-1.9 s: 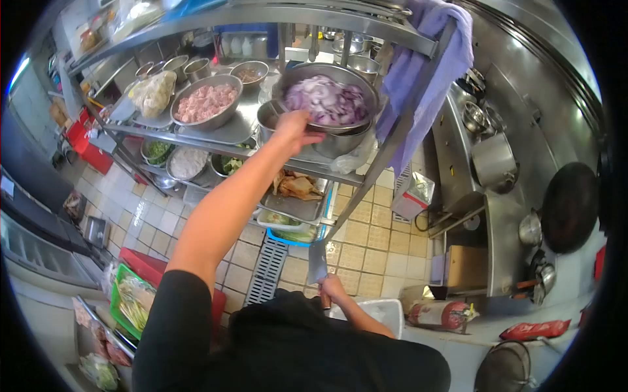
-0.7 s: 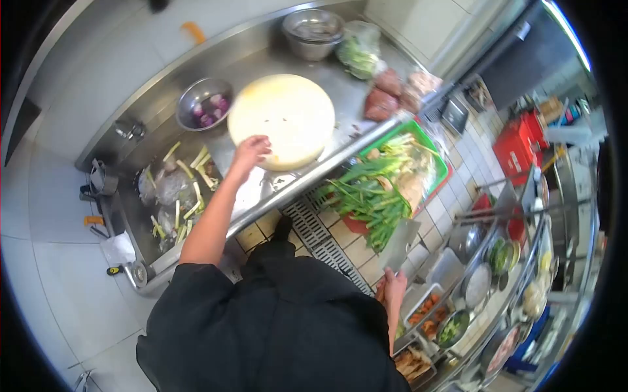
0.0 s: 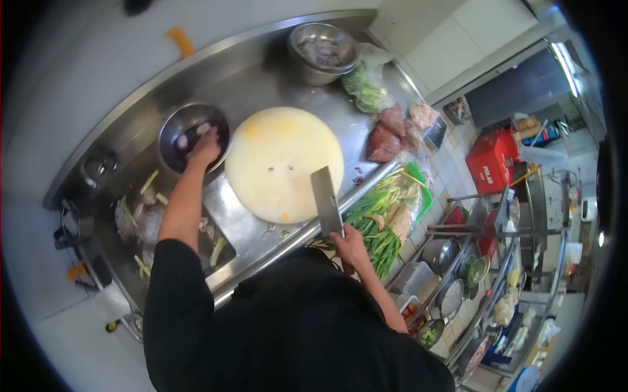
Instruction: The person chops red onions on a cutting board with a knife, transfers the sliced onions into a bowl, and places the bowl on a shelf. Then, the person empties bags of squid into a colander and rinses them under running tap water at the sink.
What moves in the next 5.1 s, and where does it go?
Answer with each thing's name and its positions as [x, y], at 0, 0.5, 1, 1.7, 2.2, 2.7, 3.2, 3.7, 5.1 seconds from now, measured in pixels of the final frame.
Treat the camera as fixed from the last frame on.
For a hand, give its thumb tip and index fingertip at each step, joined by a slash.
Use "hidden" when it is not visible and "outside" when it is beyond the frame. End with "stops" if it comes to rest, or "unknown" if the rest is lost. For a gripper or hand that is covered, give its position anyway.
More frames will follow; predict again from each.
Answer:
steel cleaver: [327, 202] [320, 176] [337, 180] [338, 190] [333, 183] [328, 180] [326, 189] [323, 189] [320, 190]
peeled red onion: hidden [216, 145] [297, 175] [312, 172] [312, 173] [310, 186] [314, 190] stops
peeled red onion: hidden [208, 127] [233, 147] [266, 173] stops
left hand: [217, 143]/[213, 128] [220, 130]/[212, 116] [290, 185]/[295, 162] [307, 185]/[307, 172] [309, 179]/[311, 169] [309, 193]/[311, 178] [311, 195]/[312, 189] stops
right hand: [332, 234]/[333, 231] [333, 203]/[333, 201] [349, 210]/[347, 207] [350, 213]/[354, 211] [352, 209]/[356, 208] [343, 200]/[350, 200] [346, 216]/[349, 214] [343, 216]/[348, 215] [338, 217]/[343, 217]

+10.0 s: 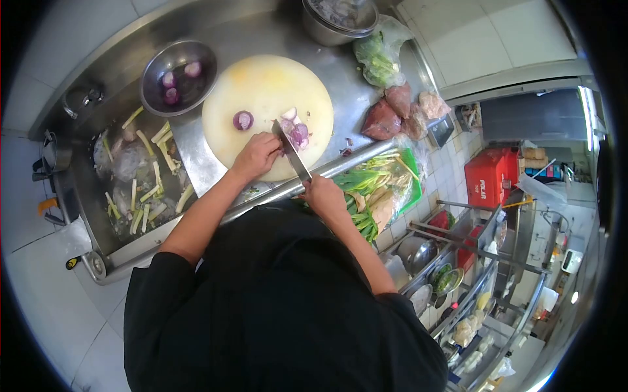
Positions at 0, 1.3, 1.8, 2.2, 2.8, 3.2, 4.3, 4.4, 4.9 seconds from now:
peeled red onion: [282, 150] [302, 133] [302, 133] [302, 133] [302, 133] [302, 133] hidden hidden hidden
peeled red onion: [242, 121] [257, 132] [257, 131] [258, 131] [257, 131] [257, 131] [270, 148] [269, 157] [271, 158]
left hand: [280, 153]/[281, 149] [255, 144]/[252, 127] [253, 142]/[253, 130] [246, 130]/[246, 126] [163, 157]/[158, 155] [199, 159]/[193, 146] [271, 156]/[273, 140] [267, 162]/[271, 146] [266, 163]/[270, 159]
right hand: [308, 184]/[315, 187] [306, 177]/[315, 180] [302, 172]/[311, 175] [302, 174]/[311, 176] [305, 175]/[312, 177] [303, 177]/[312, 179] [303, 174]/[310, 175] [304, 177]/[312, 177] [300, 187]/[307, 188]

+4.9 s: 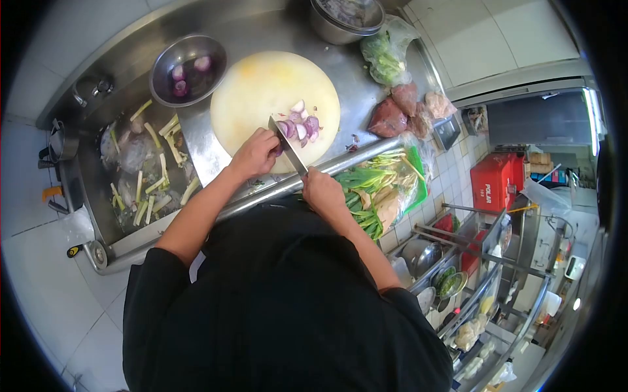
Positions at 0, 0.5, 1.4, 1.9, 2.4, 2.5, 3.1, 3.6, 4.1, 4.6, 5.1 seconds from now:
steel cleaver: [287, 147] [288, 149] [298, 145] [292, 149] [290, 149] [291, 147] [287, 141] [277, 161] [297, 138] [282, 147] [281, 148]
left hand: [272, 154]/[276, 150] [272, 156]/[274, 150] [280, 153]/[278, 143] [277, 150]/[278, 147] [276, 150]/[278, 145] [275, 151]/[276, 146] [276, 148]/[278, 144] [287, 107]/[291, 99] [273, 160]/[275, 147] [268, 158]/[271, 155] [268, 160]/[270, 155]
right hand: [305, 179]/[313, 180] [306, 180]/[313, 182] [313, 176]/[321, 179] [308, 179]/[315, 181] [307, 179]/[314, 181] [307, 180]/[314, 182] [302, 168]/[312, 172] [292, 181]/[302, 182] [311, 169]/[320, 172] [301, 180]/[307, 181] [300, 180]/[309, 184]

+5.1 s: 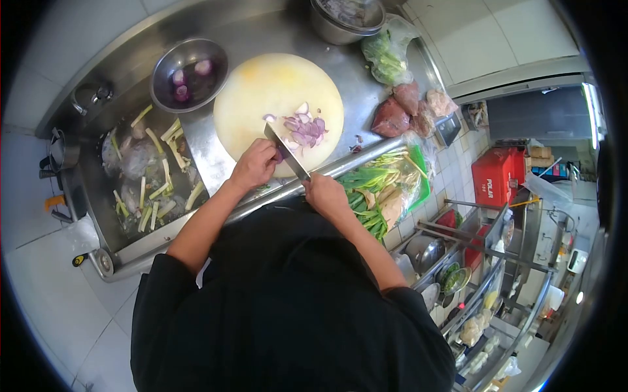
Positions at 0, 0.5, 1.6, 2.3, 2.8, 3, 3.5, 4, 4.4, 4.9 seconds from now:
steel cleaver: [286, 152] [286, 154] [291, 150] [291, 151] [287, 151] [303, 136] [277, 151] [298, 137] stops
peeled red onion: [178, 76] [178, 76] [178, 76] [178, 76] [178, 76] [178, 76] [205, 83] [234, 92] [257, 99] [272, 150]
peeled red onion: [202, 68] [202, 68] [202, 68] [202, 68] [202, 68] [202, 68] [201, 66] [207, 57] [246, 72] [243, 86]
left hand: [274, 164]/[276, 160] [273, 161]/[274, 158] [278, 156]/[280, 153] [277, 155]/[277, 151] [278, 155]/[278, 152] [269, 140]/[270, 132] [213, 72]/[199, 59] [218, 62]/[207, 48] [261, 108]/[259, 90] [274, 162]/[274, 134]
right hand: [307, 183]/[315, 187] [307, 183]/[315, 186] [309, 182]/[317, 185] [308, 183]/[319, 185] [305, 180]/[316, 182] [312, 169]/[323, 173] [296, 183]/[301, 183] [309, 175]/[309, 173] [307, 169]/[310, 169] [311, 171]/[317, 170]

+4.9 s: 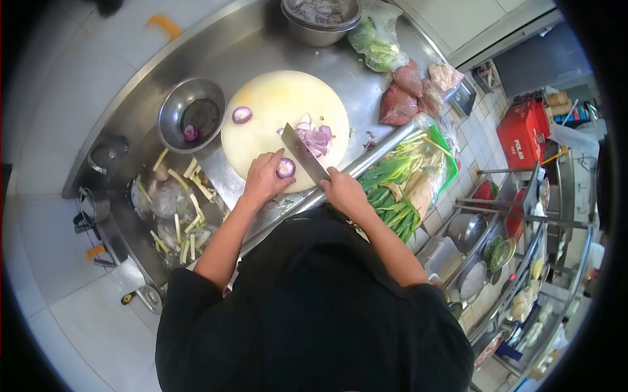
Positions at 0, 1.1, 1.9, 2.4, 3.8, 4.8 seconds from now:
steel cleaver: [304, 155] [299, 161] [291, 168] stops
left hand: [288, 179]/[281, 153] [283, 175]/[280, 163] [280, 178]/[279, 170] stops
right hand: [324, 181]/[330, 178] [321, 188]/[329, 184] [315, 193]/[324, 191] [311, 194]/[321, 191] [317, 194]/[325, 192] [317, 194]/[326, 193]

